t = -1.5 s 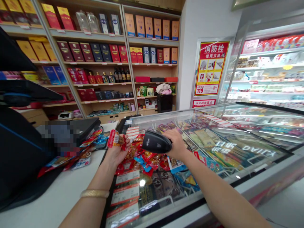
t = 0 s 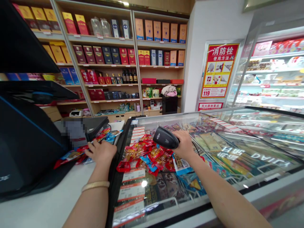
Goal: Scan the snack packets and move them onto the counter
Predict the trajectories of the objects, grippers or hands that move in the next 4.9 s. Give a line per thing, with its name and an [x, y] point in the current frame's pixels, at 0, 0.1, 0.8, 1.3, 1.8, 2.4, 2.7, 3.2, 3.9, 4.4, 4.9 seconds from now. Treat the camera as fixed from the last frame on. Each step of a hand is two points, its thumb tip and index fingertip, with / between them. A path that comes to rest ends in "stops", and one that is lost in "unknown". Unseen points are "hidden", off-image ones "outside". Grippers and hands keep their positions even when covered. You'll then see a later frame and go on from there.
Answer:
black handheld barcode scanner: [166, 138] [166, 138] [165, 139] [164, 140] [160, 144] [166, 137] [165, 137] [164, 141] [164, 143] [165, 138] [168, 135]
blue snack packet: [107, 137] [107, 137] [119, 132] [125, 131] [141, 130] hidden hidden hidden hidden hidden hidden
blue snack packet: hidden hidden hidden hidden [114, 135] [114, 135] [114, 135] [117, 134] [119, 126] [142, 127] [146, 129]
left hand: [113, 143]/[108, 139] [112, 144]/[107, 138] [113, 132]/[110, 127] [121, 135]/[118, 126] [138, 136]/[135, 122] [150, 140]/[151, 131] [127, 139]/[129, 134] [122, 143]/[122, 140] [119, 136]/[118, 131] [138, 134]/[138, 131] [141, 136]/[143, 133]
right hand: [168, 143]/[168, 138] [168, 143]/[168, 138] [168, 144]/[167, 138] [168, 145]/[166, 139] [165, 148]/[163, 142] [170, 142]/[168, 137] [170, 143]/[168, 137] [167, 145]/[166, 139] [166, 146]/[165, 141] [168, 144]/[168, 138] [169, 141]/[170, 136]

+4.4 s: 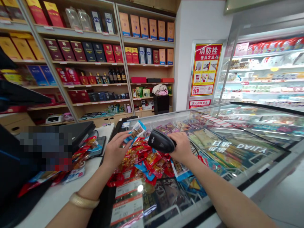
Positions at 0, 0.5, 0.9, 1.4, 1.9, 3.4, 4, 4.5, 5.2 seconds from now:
blue snack packet: [135, 132] [139, 134] [143, 145] [143, 145] [143, 145] hidden hidden hidden hidden
red snack packet: hidden hidden [86, 146] [89, 144] [111, 129] [139, 144] [139, 144] [139, 144] hidden
blue snack packet: hidden hidden hidden hidden hidden [92, 146] [95, 143] [115, 132] [134, 133]
left hand: [131, 139]/[131, 136] [135, 141]/[136, 138] [135, 143]/[138, 137] [99, 150]/[93, 152] [111, 135]/[108, 133] [128, 142]/[131, 137] [92, 147]/[92, 149] [110, 133]/[113, 134] [131, 140]/[131, 141]

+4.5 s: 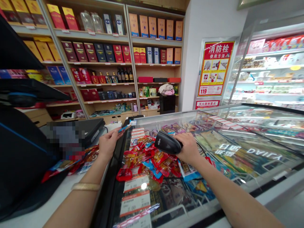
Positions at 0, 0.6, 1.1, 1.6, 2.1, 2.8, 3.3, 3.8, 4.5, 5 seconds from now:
black handheld barcode scanner: [168, 143] [169, 141] [170, 138] [170, 139] [169, 141] [167, 144] [167, 144] [168, 138] [170, 137] [168, 139]
blue snack packet: [124, 129] [142, 131] [145, 133] [146, 145] stops
red snack packet: hidden hidden hidden hidden hidden [129, 140] [132, 134] [137, 135] [146, 140] hidden
left hand: [120, 130]/[122, 131] [139, 137]/[139, 138] [142, 139]/[142, 139] [120, 137]/[118, 132] [100, 141]/[98, 146] [129, 130]/[130, 130] [130, 131]/[133, 132] [132, 133]/[127, 133] [141, 136]/[138, 136] [107, 142]/[105, 139]

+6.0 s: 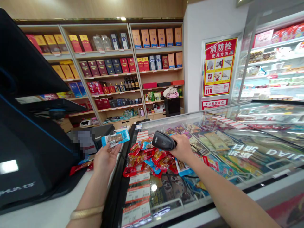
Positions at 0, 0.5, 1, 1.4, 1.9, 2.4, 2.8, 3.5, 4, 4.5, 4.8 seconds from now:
black handheld barcode scanner: [164, 141] [160, 151] [159, 152] [161, 149] [162, 149] [162, 150] [162, 150] [156, 161] [155, 162] [162, 151] [162, 152]
blue snack packet: [116, 138] [133, 154] [135, 157] [139, 163] [128, 187] stops
blue snack packet: hidden [87, 160] [87, 160] [87, 160] [87, 160] [97, 153] [105, 147] [127, 163] [127, 162] [126, 155] [126, 155]
left hand: [111, 144]/[110, 141] [128, 144]/[134, 139] [132, 142]/[140, 140] [136, 146]/[125, 139] [114, 143]/[112, 139] unknown
right hand: [167, 147]/[166, 142] [165, 155]/[162, 149] [165, 157]/[162, 151] [166, 154]/[163, 148] [166, 152]/[164, 147] [167, 153]/[164, 148] [168, 152]/[164, 148] [162, 165]/[159, 158] [160, 167]/[158, 160] [166, 154]/[164, 150] [166, 155]/[164, 151]

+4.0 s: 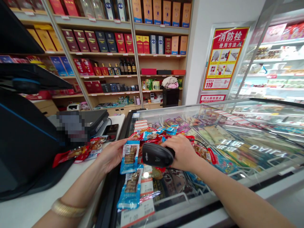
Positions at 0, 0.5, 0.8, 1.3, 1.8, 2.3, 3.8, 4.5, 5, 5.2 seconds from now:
black handheld barcode scanner: [157, 155] [166, 143] [165, 144] [164, 144] [165, 144] [162, 145] [165, 143] [163, 145] [161, 147] [160, 147]
blue snack packet: [130, 156] [131, 148] stops
red snack packet: [69, 155] [69, 155] [69, 155] [58, 159] [104, 127] [131, 131] [136, 142] [136, 142] hidden hidden
red snack packet: [90, 149] [90, 149] [90, 149] [90, 149] [90, 149] [90, 149] [95, 142] [128, 135] [137, 140] [138, 140]
left hand: [129, 141]/[135, 139] [127, 132]/[127, 125] unknown
right hand: [164, 160]/[161, 152] [171, 146]/[168, 141] [170, 147]/[168, 143] [168, 147]/[167, 143] [169, 146]/[167, 142] [167, 148]/[166, 143] [169, 146]/[167, 141] [167, 148]/[166, 142] [166, 152]/[165, 145] [166, 152]/[164, 145]

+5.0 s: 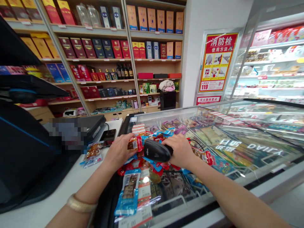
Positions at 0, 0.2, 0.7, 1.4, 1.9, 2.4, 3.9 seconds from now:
clear and white snack packet: [92, 156] [92, 156] [92, 156] [100, 147] [99, 136] [118, 145] [134, 141]
left hand: [134, 149]/[134, 136] [136, 149]/[135, 136] [136, 149]/[135, 137] [105, 145]/[93, 145] [106, 139]/[96, 134] [115, 138]/[125, 135] [132, 135]/[135, 134]
right hand: [163, 155]/[162, 148] [164, 155]/[161, 148] [164, 154]/[162, 149] [165, 150]/[164, 145] stops

